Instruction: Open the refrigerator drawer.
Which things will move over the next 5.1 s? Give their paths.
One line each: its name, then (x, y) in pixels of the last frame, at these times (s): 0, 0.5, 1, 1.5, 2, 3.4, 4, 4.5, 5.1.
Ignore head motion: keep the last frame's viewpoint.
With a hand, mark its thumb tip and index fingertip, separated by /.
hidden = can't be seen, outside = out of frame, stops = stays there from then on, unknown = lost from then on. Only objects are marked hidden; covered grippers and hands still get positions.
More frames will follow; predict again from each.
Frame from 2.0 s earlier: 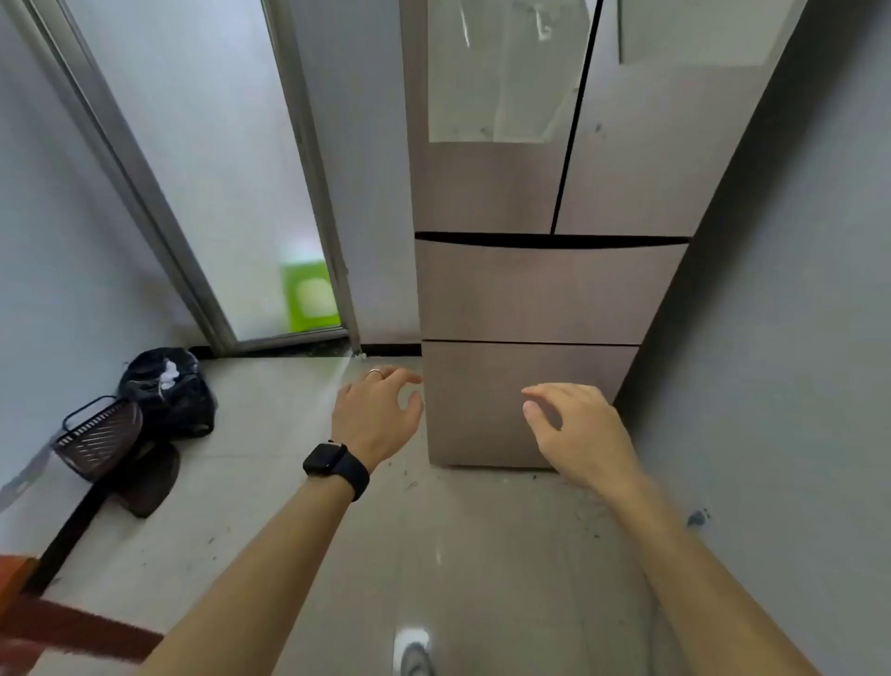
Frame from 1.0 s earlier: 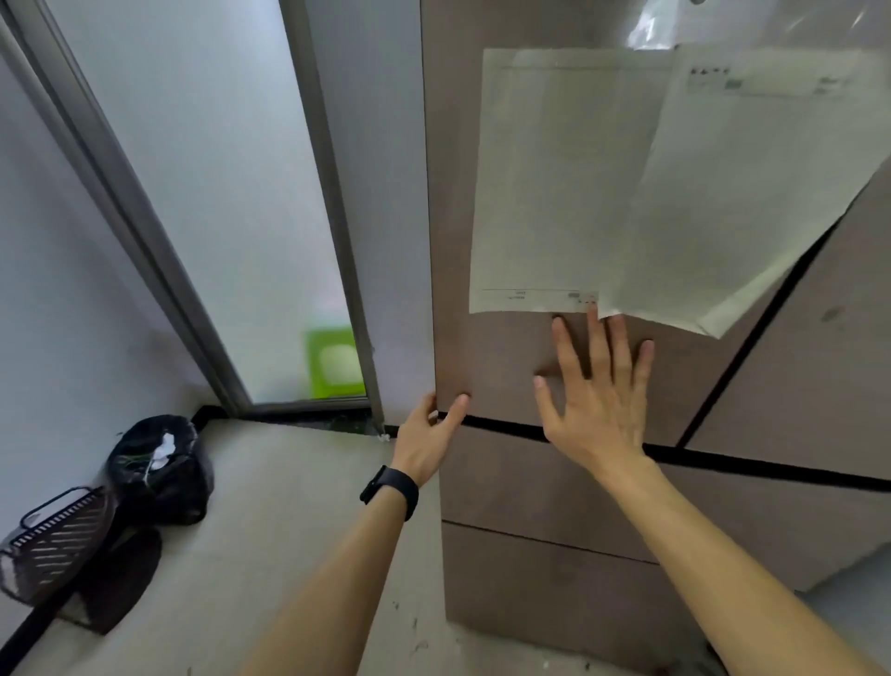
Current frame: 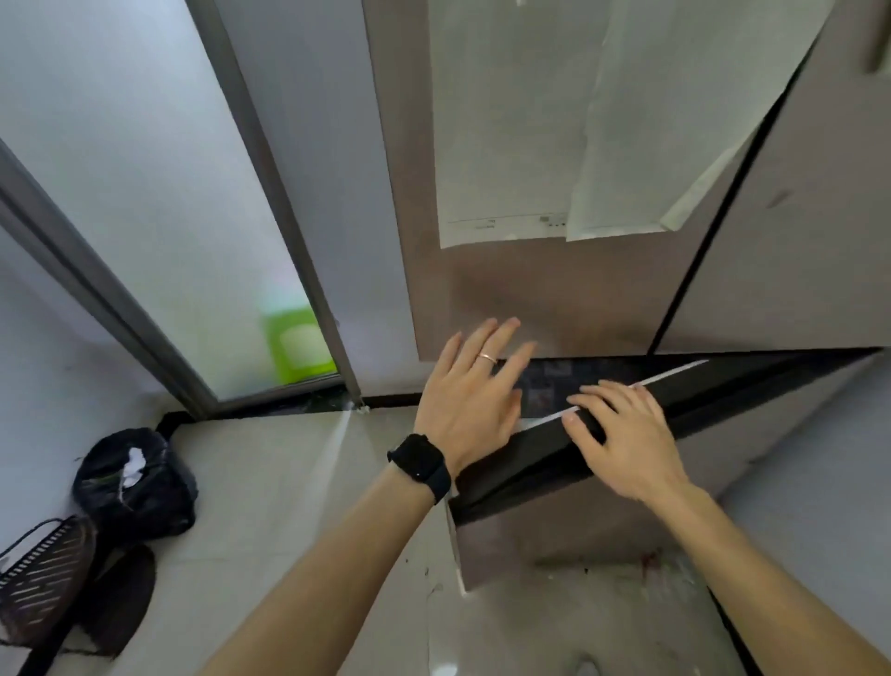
middle refrigerator door: (668, 453) (663, 553) (813, 643) outside outside outside stops
clear plastic refrigerator drawer: (560, 383) (560, 383) (560, 383) (560, 383) (560, 383) (560, 383) (601, 386) (613, 410) (622, 457)
left hand: (516, 392)/(524, 347) (679, 376)/(738, 324) (719, 370)/(753, 302) (695, 375)/(739, 302) (697, 377)/(737, 302) (595, 331)/(586, 278) (597, 339)/(605, 287) stops
right hand: (570, 412)/(570, 402) (730, 461)/(773, 406) (888, 501)/outside outside outside (604, 370)/(594, 365) (603, 366)/(601, 362) (615, 382)/(601, 390) (634, 475)/(622, 490)

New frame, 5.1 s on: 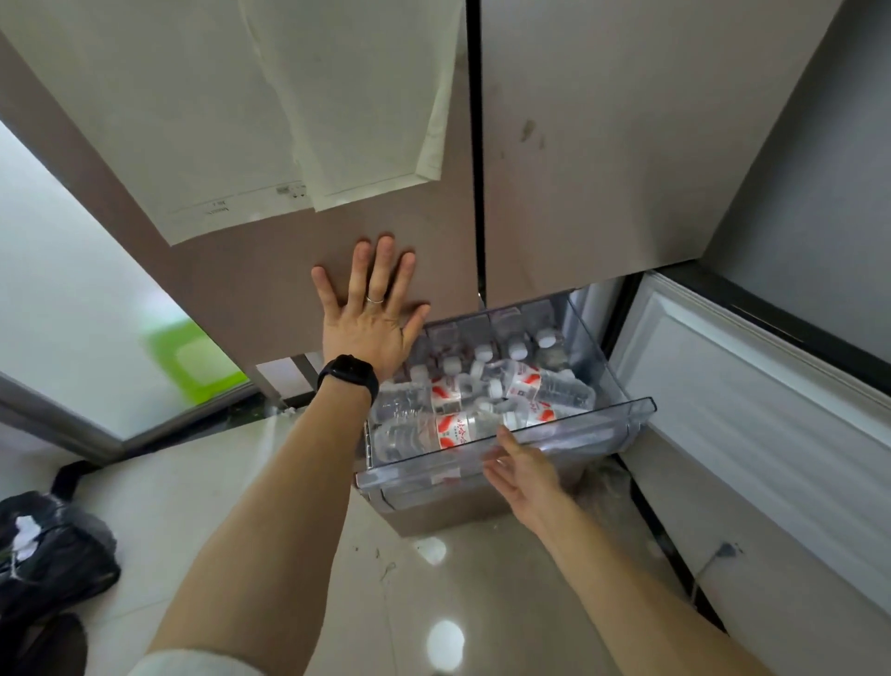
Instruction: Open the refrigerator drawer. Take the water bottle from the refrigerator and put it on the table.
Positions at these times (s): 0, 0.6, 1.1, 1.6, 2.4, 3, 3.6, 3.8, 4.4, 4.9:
water bottle with red label: (425, 396) (425, 396) (425, 396) (439, 396) (422, 360) (337, 444) (366, 445) (350, 456) hidden hidden
water bottle with red label: (434, 433) (434, 433) (434, 433) (458, 424) (484, 357) (392, 428) (436, 431) (448, 432) hidden hidden
left hand: (427, 306)/(404, 250) (425, 309)/(401, 249) (448, 425)/(442, 366) (475, 416)/(469, 387) (438, 393)/(428, 359) (394, 434)/(365, 410) (421, 433)/(375, 409) (407, 436)/(360, 423) unknown
right hand: (495, 430)/(493, 445) (506, 460)/(506, 467) (516, 488)/(524, 494) (495, 454)/(500, 438) (496, 391)/(494, 373) (424, 421)/(446, 373) (431, 435)/(463, 393) (433, 432)/(458, 382) outside unknown

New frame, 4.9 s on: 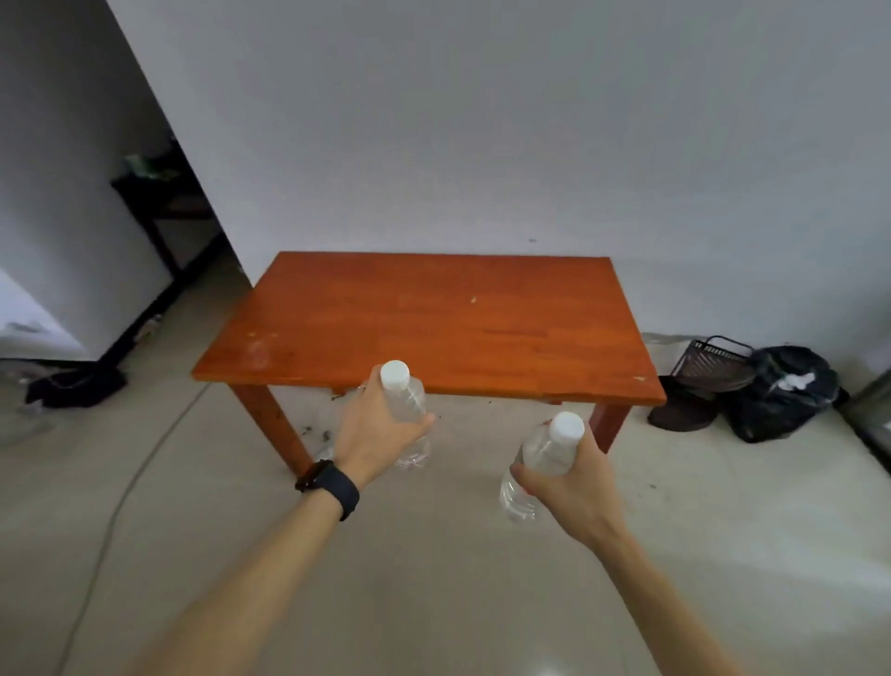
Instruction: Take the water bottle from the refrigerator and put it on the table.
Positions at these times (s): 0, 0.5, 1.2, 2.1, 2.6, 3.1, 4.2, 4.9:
water bottle with red label: (405, 414) (329, 307) (300, 249) (287, 206) (291, 213) (292, 209) (291, 204) hidden
water bottle with red label: (542, 464) (412, 311) (346, 252) (303, 199) (306, 206) (304, 203) (308, 206) hidden
left hand: (435, 415)/(404, 380) (352, 312)/(328, 291) (320, 262)/(308, 249) (303, 223)/(297, 211) (305, 235)/(299, 223) (307, 233)/(299, 220) (360, 261)/(372, 258) (729, 506)/(795, 515)
right hand: (516, 471)/(545, 438) (399, 326)/(420, 303) (341, 272)/(358, 258) (300, 218)/(321, 207) (308, 229)/(328, 219) (306, 228)/(328, 216) (385, 278)/(392, 281) (736, 665)/outside

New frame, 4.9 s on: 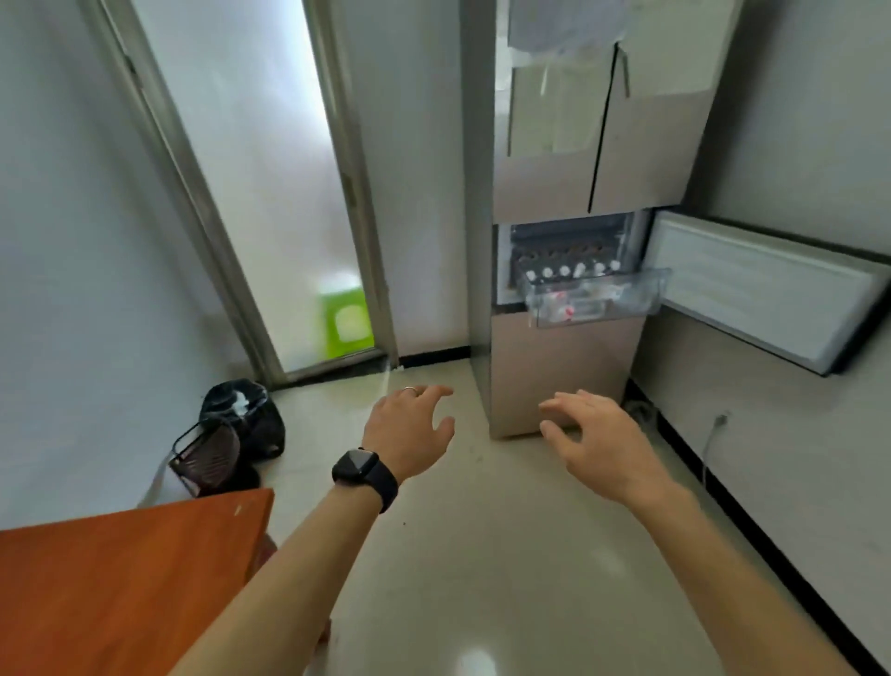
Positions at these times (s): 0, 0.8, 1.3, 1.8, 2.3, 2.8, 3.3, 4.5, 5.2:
water bottle with red label: hidden hidden hidden (601, 275) (605, 272) (601, 232) (571, 233) (576, 204) (531, 373)
water bottle with red label: hidden (607, 281) (607, 281) (602, 277) (592, 291) (600, 255) (579, 273) (598, 228) (521, 357)
left hand: (451, 414)/(450, 385) (565, 263)/(565, 256) (581, 257)/(576, 253) (576, 274)/(569, 276) (594, 274)/(585, 287) (588, 239)/(580, 239) (564, 241)/(560, 234) (580, 220)/(561, 205) (520, 376)/(474, 368)
right hand: (545, 426)/(541, 405) (631, 269)/(626, 267) (630, 249)/(624, 249) (600, 266)/(598, 266) (592, 278)/(596, 270) (601, 243)/(605, 232) (573, 258)/(587, 246) (598, 216)/(607, 200) (545, 356)/(517, 325)

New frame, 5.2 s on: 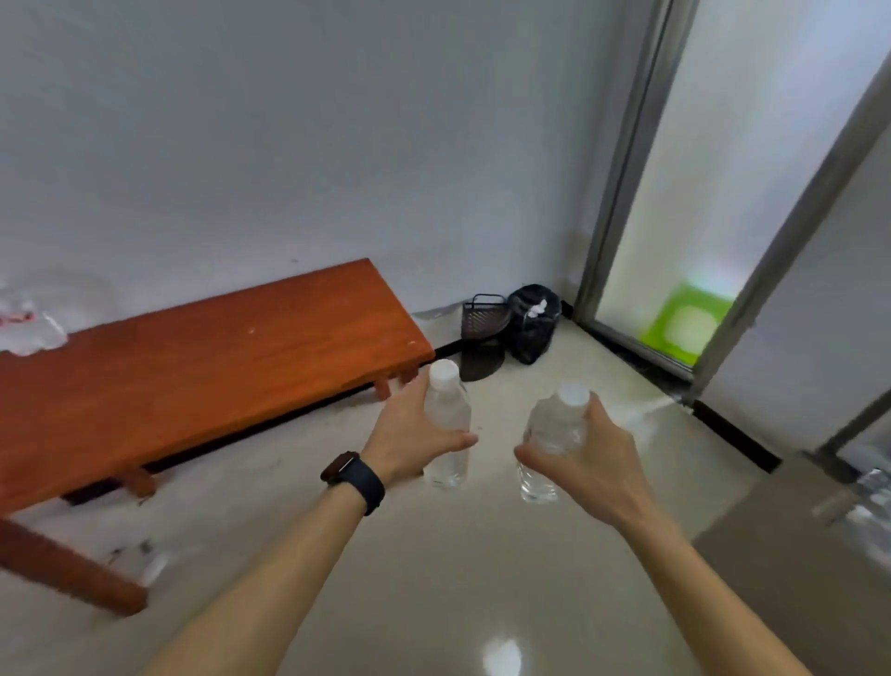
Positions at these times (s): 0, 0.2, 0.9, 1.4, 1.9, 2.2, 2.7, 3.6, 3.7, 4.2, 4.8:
water bottle with red label: (447, 425) (216, 428) outside outside (1, 286) (14, 278) outside outside outside outside outside
water bottle with red label: (551, 443) (345, 419) (47, 400) (64, 325) (73, 298) (65, 288) (56, 290) (55, 288) (59, 291) stops
left hand: (481, 434)/(454, 378) (281, 429)/(251, 385) outside (16, 346)/outside (36, 303)/(23, 289) (35, 303)/(27, 285) (32, 294)/(25, 277) (35, 290)/(26, 278) (34, 292)/(27, 278) (34, 293)/(27, 278) (34, 274)/(41, 262)
right hand: (517, 451)/(556, 403) (320, 434)/(353, 390) (16, 405)/(72, 371) (44, 328)/(81, 309) (50, 303)/(83, 291) (46, 291)/(78, 279) (37, 297)/(65, 281) (43, 301)/(57, 274) (48, 303)/(61, 277) (53, 302)/(67, 281) (70, 287)/(83, 271)

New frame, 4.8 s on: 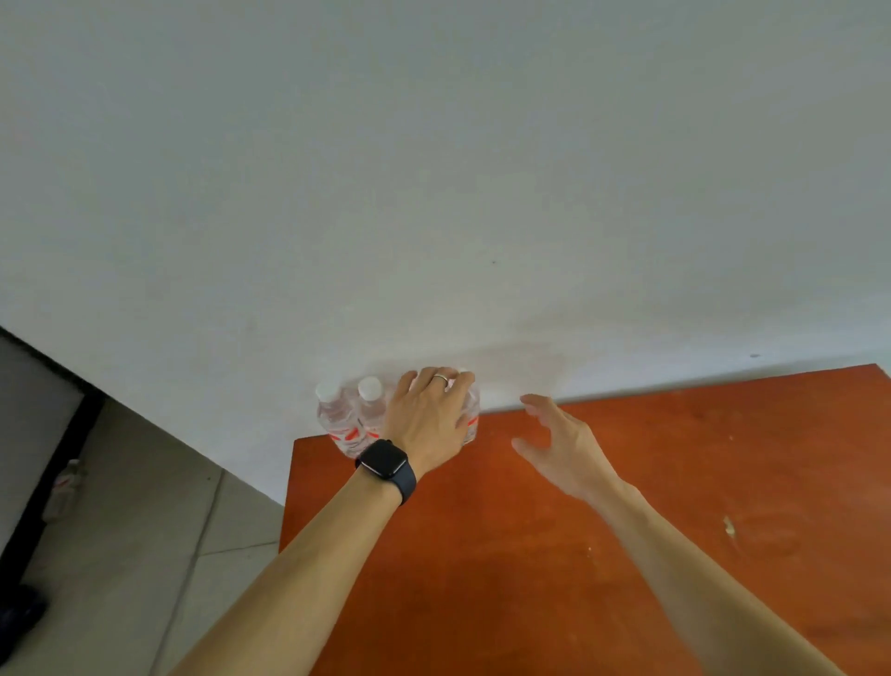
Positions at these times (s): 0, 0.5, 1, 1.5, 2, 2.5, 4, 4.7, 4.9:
water bottle with red label: (467, 465) (542, 554) hidden hidden hidden hidden hidden hidden hidden
left hand: (465, 408)/(468, 373) outside unknown
right hand: (516, 441)/(524, 396) outside unknown

